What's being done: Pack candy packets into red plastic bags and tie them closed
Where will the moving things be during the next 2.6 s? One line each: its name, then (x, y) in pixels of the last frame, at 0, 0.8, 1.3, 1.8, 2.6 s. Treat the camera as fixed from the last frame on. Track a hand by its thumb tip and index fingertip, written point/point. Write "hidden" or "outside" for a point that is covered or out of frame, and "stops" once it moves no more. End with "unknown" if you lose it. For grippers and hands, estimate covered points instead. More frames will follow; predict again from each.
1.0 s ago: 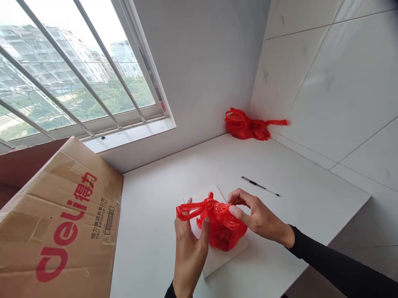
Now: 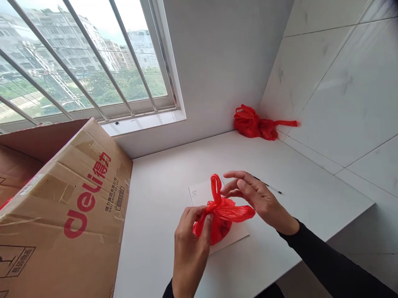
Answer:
red plastic bag of candy: (215, 222) (212, 222) (210, 219) (216, 213) (202, 218)
left hand: (210, 216)/(211, 210) (190, 221)/(182, 211) (178, 225)/(170, 214) (196, 217)/(196, 216) (166, 224)/(169, 217)
right hand: (236, 189)/(223, 182) (222, 203)/(221, 207) (226, 203)/(224, 204) (229, 196)/(235, 203) (238, 183)/(239, 186)

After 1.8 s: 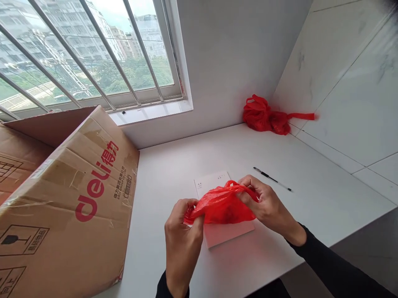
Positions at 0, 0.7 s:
red plastic bag of candy: (223, 206) (207, 210)
left hand: (202, 209)/(202, 208) (171, 213)/(174, 207)
right hand: (237, 190)/(242, 197) (247, 177)/(248, 179)

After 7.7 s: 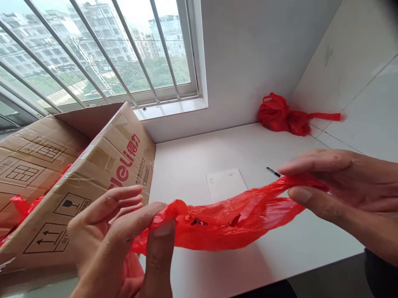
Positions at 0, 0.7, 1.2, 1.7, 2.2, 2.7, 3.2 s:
red plastic bag of candy: (224, 219) (226, 227) (217, 230) (210, 233) (215, 232) (218, 238) (218, 231)
left hand: (165, 214)/(167, 214) (238, 207)/(232, 233) (215, 200)/(209, 231) (208, 213)/(210, 221) (187, 221)/(198, 201) (192, 229)/(193, 200) (178, 255)/(187, 226)

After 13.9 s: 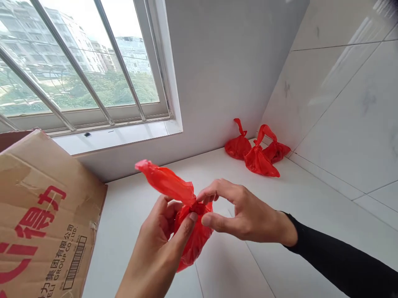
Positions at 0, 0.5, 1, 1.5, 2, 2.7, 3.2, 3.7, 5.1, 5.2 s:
red plastic bag of candy: (192, 230) (199, 240) (200, 249) (188, 259) (200, 245) (201, 234) (202, 223) (210, 223) (212, 228) (211, 226)
left hand: (199, 209)/(193, 197) (207, 216)/(202, 201) (209, 226)/(206, 211) (198, 226)/(195, 238) (189, 221)/(189, 234) (197, 215)/(197, 224) (192, 210)/(192, 221) (197, 212)/(198, 207) (217, 235)/(209, 196) (216, 237)/(213, 199)
right hand: (207, 215)/(203, 202) (215, 208)/(207, 208) (213, 218)/(216, 224) (233, 177)/(229, 173) (212, 211)/(216, 215) (222, 220)/(223, 221) (224, 206)/(222, 201) (233, 206)/(237, 203) (211, 241)/(202, 219) (211, 240)/(199, 221)

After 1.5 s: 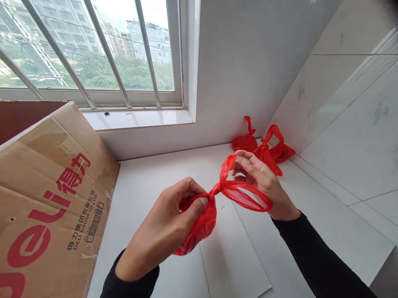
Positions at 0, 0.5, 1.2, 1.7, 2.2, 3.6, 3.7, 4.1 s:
red plastic bag of candy: (199, 222) (210, 213) (207, 208) (209, 200) (217, 199) (218, 204) (218, 203) (204, 209)
left hand: (210, 196)/(207, 206) (203, 192)/(202, 202) (206, 191)/(205, 200) (203, 187)/(202, 196) (207, 188)/(209, 184) (224, 208)/(218, 178) (223, 210)/(221, 181) (193, 201)/(205, 198)
right hand: (243, 162)/(238, 159) (221, 189)/(223, 194) (226, 200)/(227, 201) (230, 188)/(227, 185) (239, 188)/(242, 187) (215, 216)/(208, 198) (216, 215)/(206, 198) (221, 207)/(221, 215)

